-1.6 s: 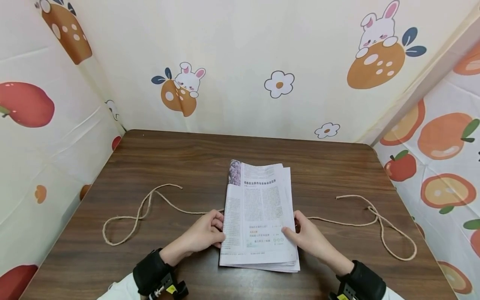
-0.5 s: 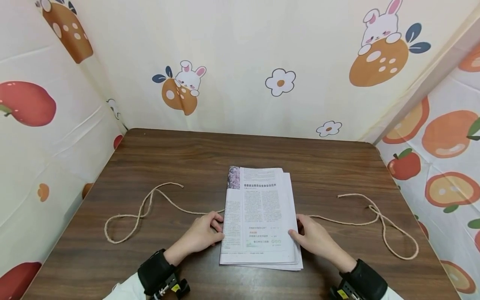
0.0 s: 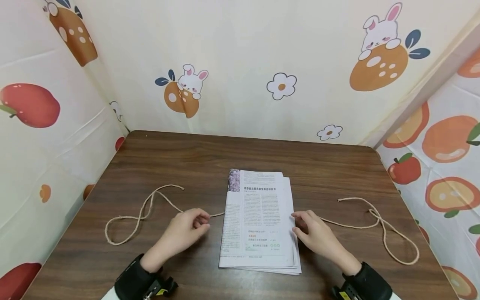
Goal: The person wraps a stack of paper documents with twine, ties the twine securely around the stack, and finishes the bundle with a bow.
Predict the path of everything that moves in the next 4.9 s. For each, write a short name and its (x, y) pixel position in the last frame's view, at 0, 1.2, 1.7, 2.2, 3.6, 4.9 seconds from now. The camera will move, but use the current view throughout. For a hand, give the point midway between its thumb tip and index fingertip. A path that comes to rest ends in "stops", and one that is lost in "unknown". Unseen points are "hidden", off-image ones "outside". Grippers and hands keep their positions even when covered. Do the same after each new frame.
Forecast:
left hand: (207, 224) (138, 212) (143, 215) (142, 209) (127, 202) (196, 177)
right hand: (294, 225) (340, 218) (369, 219) (383, 218) stops

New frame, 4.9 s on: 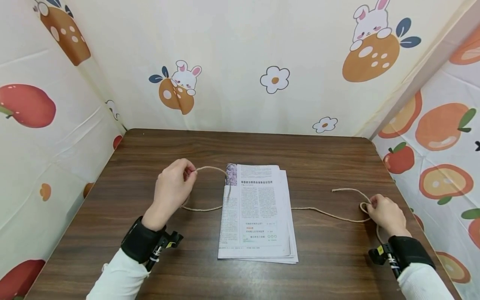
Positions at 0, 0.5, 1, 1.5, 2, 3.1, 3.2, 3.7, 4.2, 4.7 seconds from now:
beige twine: (218, 208) (218, 208) (294, 208) (294, 209) (294, 208) (294, 208) (293, 208) (293, 207) (294, 208) (274, 196)
left hand: (192, 172) (223, 166) (259, 161) (288, 157) (318, 159) (317, 177) (317, 178) (329, 181) (323, 192) (301, 158)
right hand: (375, 207) (377, 205) (382, 198) (392, 196) (401, 197) (375, 197) (371, 197) (343, 197) (327, 199) (328, 197)

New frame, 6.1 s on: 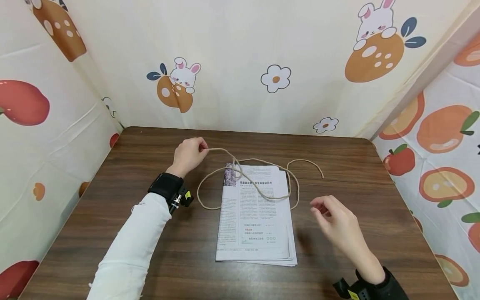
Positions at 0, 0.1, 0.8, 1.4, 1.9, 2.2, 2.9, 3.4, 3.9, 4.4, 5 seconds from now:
beige twine: (263, 195) (262, 195) (262, 195) (263, 195) (262, 194) (261, 193) (257, 194) (249, 184) (239, 167) (238, 164) (248, 178)
left hand: (206, 149) (204, 155) (207, 166) (218, 174) (215, 192) (217, 199) (218, 185) (221, 173) (219, 166) (220, 163) (217, 168)
right hand: (315, 209) (314, 209) (309, 213) (306, 216) (297, 216) (296, 217) (276, 220) (249, 206) (234, 184) (229, 182) (232, 198)

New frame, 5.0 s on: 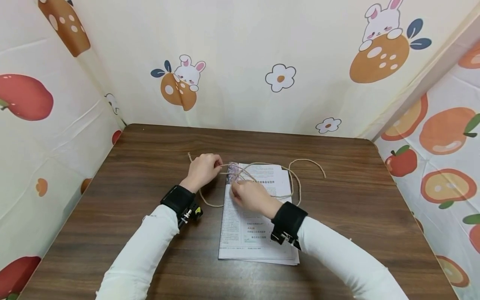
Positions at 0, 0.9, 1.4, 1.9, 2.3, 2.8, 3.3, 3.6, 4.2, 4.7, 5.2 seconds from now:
beige twine: (251, 177) (260, 195) (262, 200) (262, 200) (263, 200) (262, 199) (262, 200) (262, 201) (260, 197) (261, 193) (261, 190)
left hand: (220, 167) (216, 175) (215, 176) (229, 185) (244, 207) (254, 222) (248, 222) (244, 219) (201, 197) (168, 196) (174, 192)
right hand: (235, 196) (269, 239) (265, 264) (265, 250) (282, 201) (288, 171) (294, 174) (298, 178) (313, 182) (327, 185) (322, 186)

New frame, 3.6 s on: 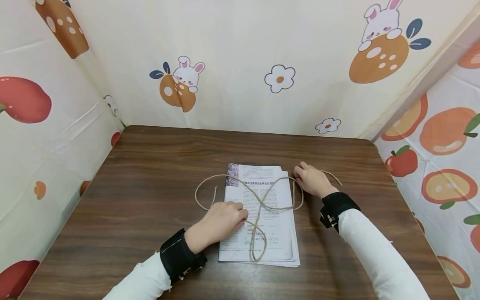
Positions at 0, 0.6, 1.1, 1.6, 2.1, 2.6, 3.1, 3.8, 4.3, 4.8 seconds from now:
beige twine: (262, 203) (260, 198) (261, 195) (261, 192) stops
left hand: (244, 221) (201, 199) (167, 198) (173, 194) (227, 201) (237, 203) (215, 205) (186, 207) (217, 202) (229, 197)
right hand: (298, 179) (313, 182) (327, 185) (322, 187) (310, 196) (308, 200) (317, 198) (330, 195) (300, 196) (295, 198)

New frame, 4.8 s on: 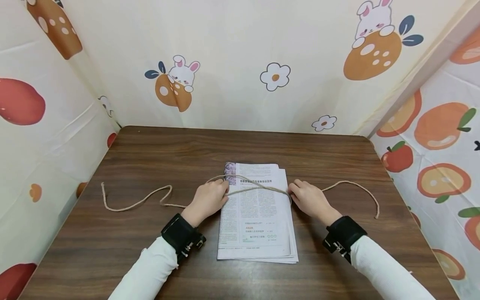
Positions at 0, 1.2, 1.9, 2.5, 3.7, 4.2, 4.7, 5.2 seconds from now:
beige twine: (259, 187) (261, 192) (259, 197) (257, 192) (257, 199) stops
left hand: (226, 196) (224, 198) (219, 199) (221, 199) (217, 202) (215, 205) (217, 217) (222, 228)
right hand: (292, 195) (294, 195) (314, 197) (311, 195) (303, 198) (303, 194) (292, 177) (276, 165)

